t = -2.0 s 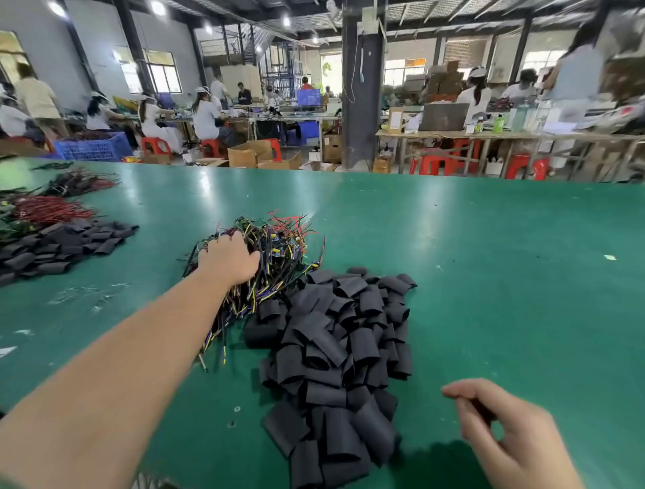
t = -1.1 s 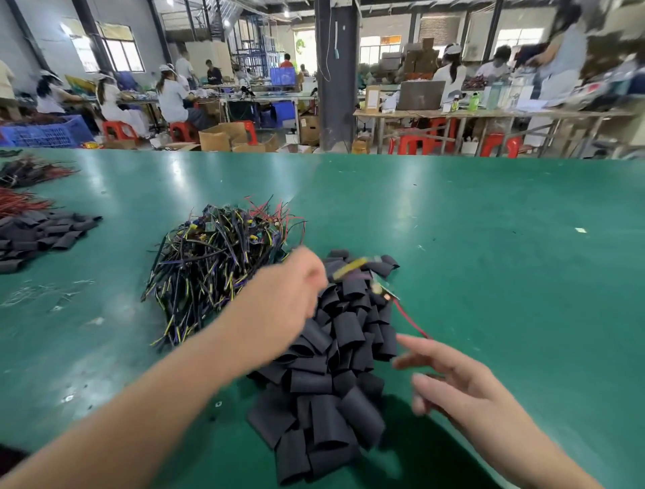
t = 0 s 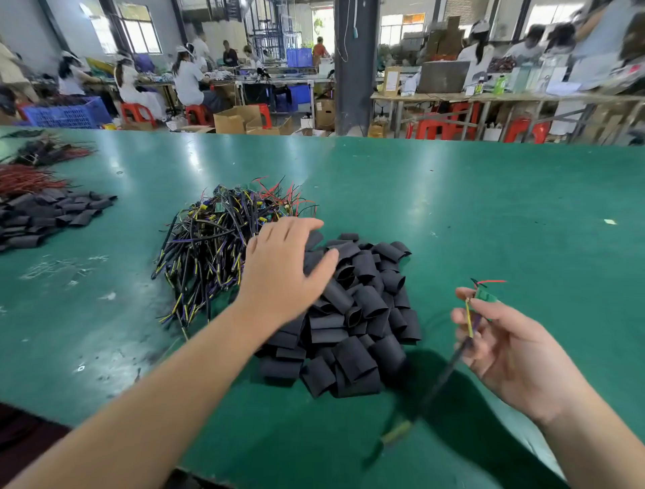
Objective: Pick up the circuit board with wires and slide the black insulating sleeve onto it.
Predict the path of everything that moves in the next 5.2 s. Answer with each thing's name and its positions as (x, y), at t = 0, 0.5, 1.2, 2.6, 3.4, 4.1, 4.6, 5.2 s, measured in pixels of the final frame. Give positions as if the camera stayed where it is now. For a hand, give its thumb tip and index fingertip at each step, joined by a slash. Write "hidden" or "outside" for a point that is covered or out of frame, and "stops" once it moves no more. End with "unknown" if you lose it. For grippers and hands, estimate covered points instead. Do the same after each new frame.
circuit board with wires: (481, 294) (436, 256) (426, 283) (349, 277) (368, 296) (387, 297) (387, 307) (394, 314)
black insulating sleeve: hidden hidden hidden (418, 279) (507, 261) (425, 285) (415, 298) (411, 308)
left hand: (333, 248)/(318, 225) (417, 281)/(412, 285) (400, 277)/(405, 283) (336, 284)/(338, 288) (350, 302)/(354, 305) (371, 299)/(373, 302) (373, 312)/(376, 315) (378, 314)/(379, 319)
right hand: (467, 307)/(452, 294) (426, 262)/(419, 251) (426, 265)/(438, 293) (403, 306)/(419, 282) (519, 263)/(494, 256) (428, 304)/(432, 276) (417, 313)/(414, 287) (408, 323)/(399, 303)

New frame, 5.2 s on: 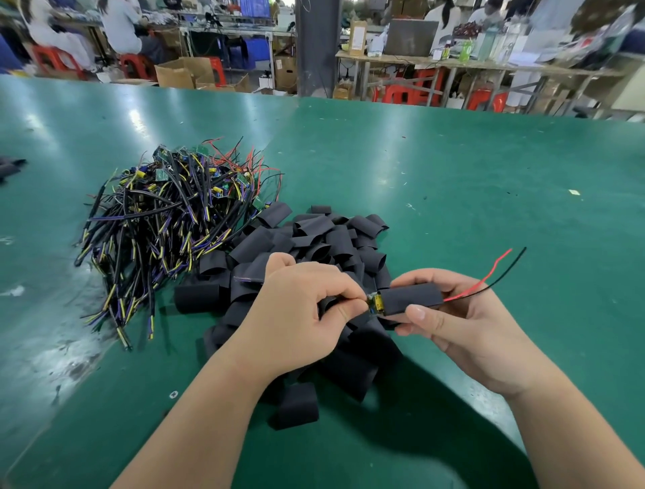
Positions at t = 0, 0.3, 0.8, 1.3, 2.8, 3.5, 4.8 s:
circuit board with wires: (383, 301) (383, 294) (389, 289) (388, 291) (522, 274) stops
black insulating sleeve: (411, 298) (413, 295) (400, 289) (392, 292) (522, 274) stops
left hand: (364, 302)/(365, 307) (367, 286)/(366, 297) (370, 276)/(362, 287) (370, 285)/(371, 291) (227, 223)/(139, 182) (191, 227)/(171, 232) (197, 206)/(176, 222)
right hand: (406, 316)/(389, 289) (415, 317)/(395, 278) (396, 305)/(381, 276) (386, 306)/(375, 269) (453, 277)/(446, 257) (241, 387)/(234, 331) (307, 352)/(296, 331)

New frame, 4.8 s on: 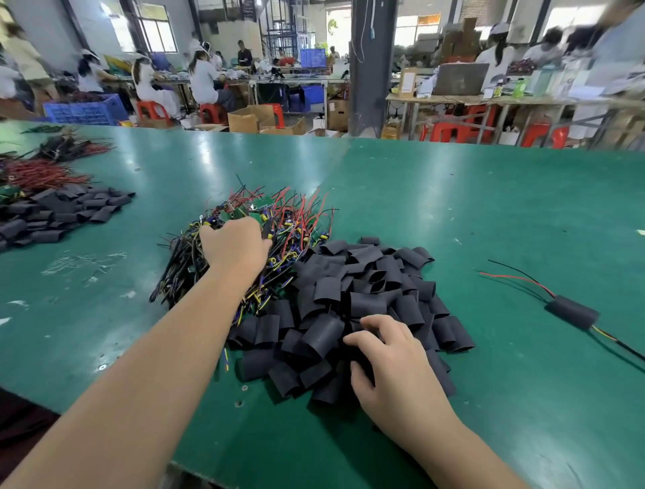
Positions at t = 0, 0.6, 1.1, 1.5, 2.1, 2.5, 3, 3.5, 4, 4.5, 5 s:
circuit board with wires: hidden (416, 282) (411, 287) (402, 288) (375, 258) (355, 257) (356, 258) (371, 273) (374, 287) (394, 299) (396, 305)
black insulating sleeve: hidden hidden hidden hidden hidden hidden (489, 278) (501, 273) (516, 266) (447, 293) (425, 304)
left hand: (268, 235)/(251, 247) (334, 279)/(339, 277) (395, 281)/(395, 265) (385, 291)/(386, 289) (365, 269)/(367, 272) (346, 266)/(349, 271) (336, 268)/(342, 272) (349, 284)/(352, 283) (353, 296)/(355, 296) (374, 307)/(378, 308) (384, 311)/(385, 313)
right hand: (356, 366)/(347, 346) (427, 290)/(426, 266) (423, 284)/(423, 294) (413, 288)/(414, 290) (367, 322)/(354, 294) (360, 317)/(354, 293) (488, 284)/(487, 273) (501, 277)/(492, 266) (529, 273)/(515, 259) (423, 309)/(441, 273) (405, 331)/(419, 293)

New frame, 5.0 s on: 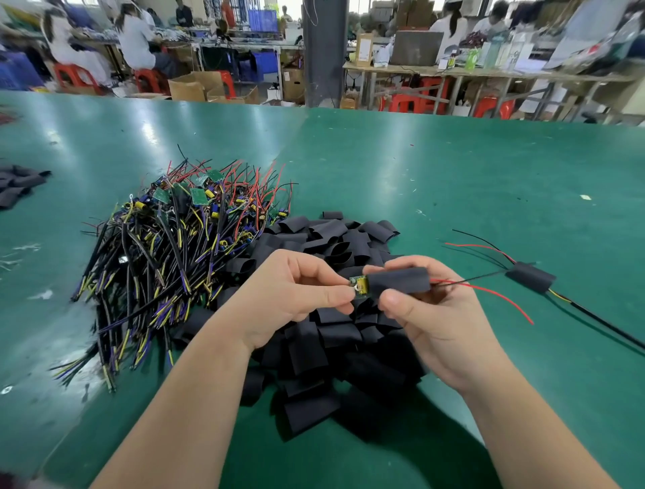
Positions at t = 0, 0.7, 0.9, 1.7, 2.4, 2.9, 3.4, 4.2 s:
circuit board with wires: (365, 284) (415, 237) (537, 192) (521, 234) (506, 274) stops
black insulating sleeve: (398, 282) (421, 237) (538, 191) (521, 234) (506, 274) stops
circuit board with wires: hidden hidden hidden (216, 143) (403, 274) (382, 275) (341, 258) (361, 278)
left hand: (352, 292)/(353, 293) (345, 260)/(345, 255) (251, 214)/(256, 218) (197, 185)/(200, 158) (265, 259)/(291, 262) (374, 275)/(378, 262) (299, 264)/(321, 252) (342, 272)/(356, 269)
right hand: (376, 313)/(389, 269) (412, 242)/(410, 234) (534, 195)/(533, 199) (456, 263)/(446, 248) (408, 257)/(389, 250) (390, 257)/(424, 250) (353, 392)/(353, 351) (356, 291)/(358, 276)

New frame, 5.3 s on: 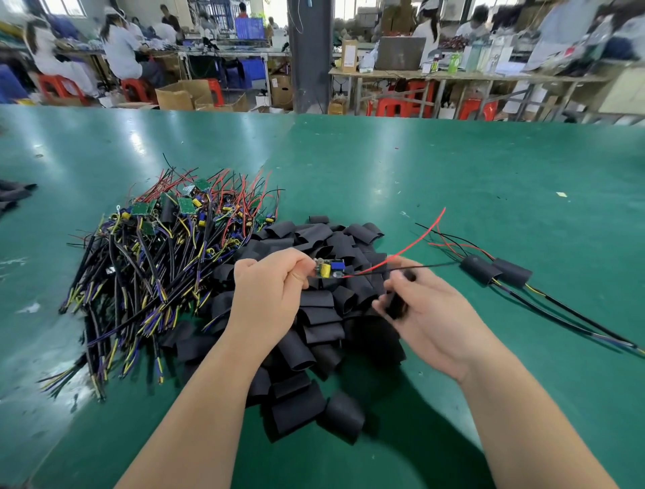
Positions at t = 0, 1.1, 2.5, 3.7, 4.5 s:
circuit board with wires: (331, 268) (327, 275) (338, 268) (360, 275) (495, 239)
black insulating sleeve: (399, 297) (476, 242) (379, 272) (371, 275) (495, 239)
left hand: (306, 256)/(316, 273) (303, 258)/(310, 281) (314, 254)/(321, 274) (339, 271)/(343, 269) (282, 253)/(291, 244)
right hand: (385, 276)/(383, 259) (485, 232)/(471, 208) (379, 277)/(370, 241) (374, 280)/(363, 269) (505, 238)/(506, 232)

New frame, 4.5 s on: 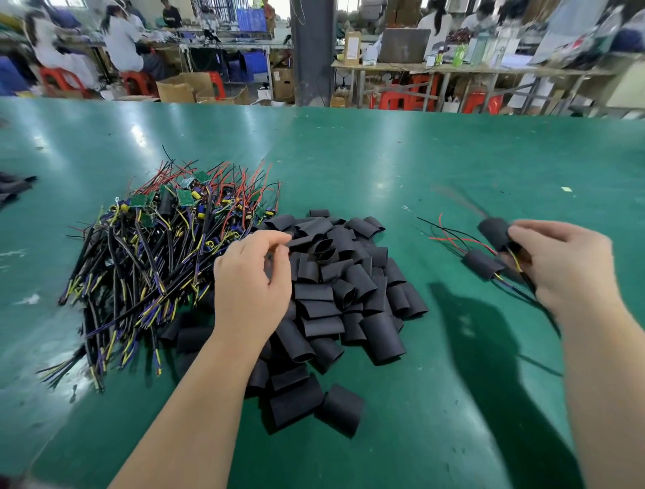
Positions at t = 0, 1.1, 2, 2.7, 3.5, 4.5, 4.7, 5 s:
circuit board with wires: (498, 234) hidden (489, 266) stops
black insulating sleeve: (498, 234) hidden (489, 266) stops
circuit board with wires: hidden hidden (364, 264) (352, 265) (309, 242) (344, 257) (350, 260) (358, 270)
black insulating sleeve: hidden hidden hidden (377, 325) (467, 229) (413, 246) (394, 258) (397, 259)
left hand: (282, 246)/(290, 238) (210, 227)/(205, 244) (329, 278)/(323, 247) (329, 270)/(327, 273) (287, 254)/(296, 260) (320, 263)/(333, 272) (328, 267)/(341, 277) (339, 278)/(350, 289)
right hand: (508, 232)/(510, 226) (430, 269)/(418, 258) (376, 269)/(369, 255) (365, 342)/(389, 327) (489, 227)/(461, 226) (411, 259)/(409, 239) (393, 272)/(395, 249) (395, 271)/(392, 249)

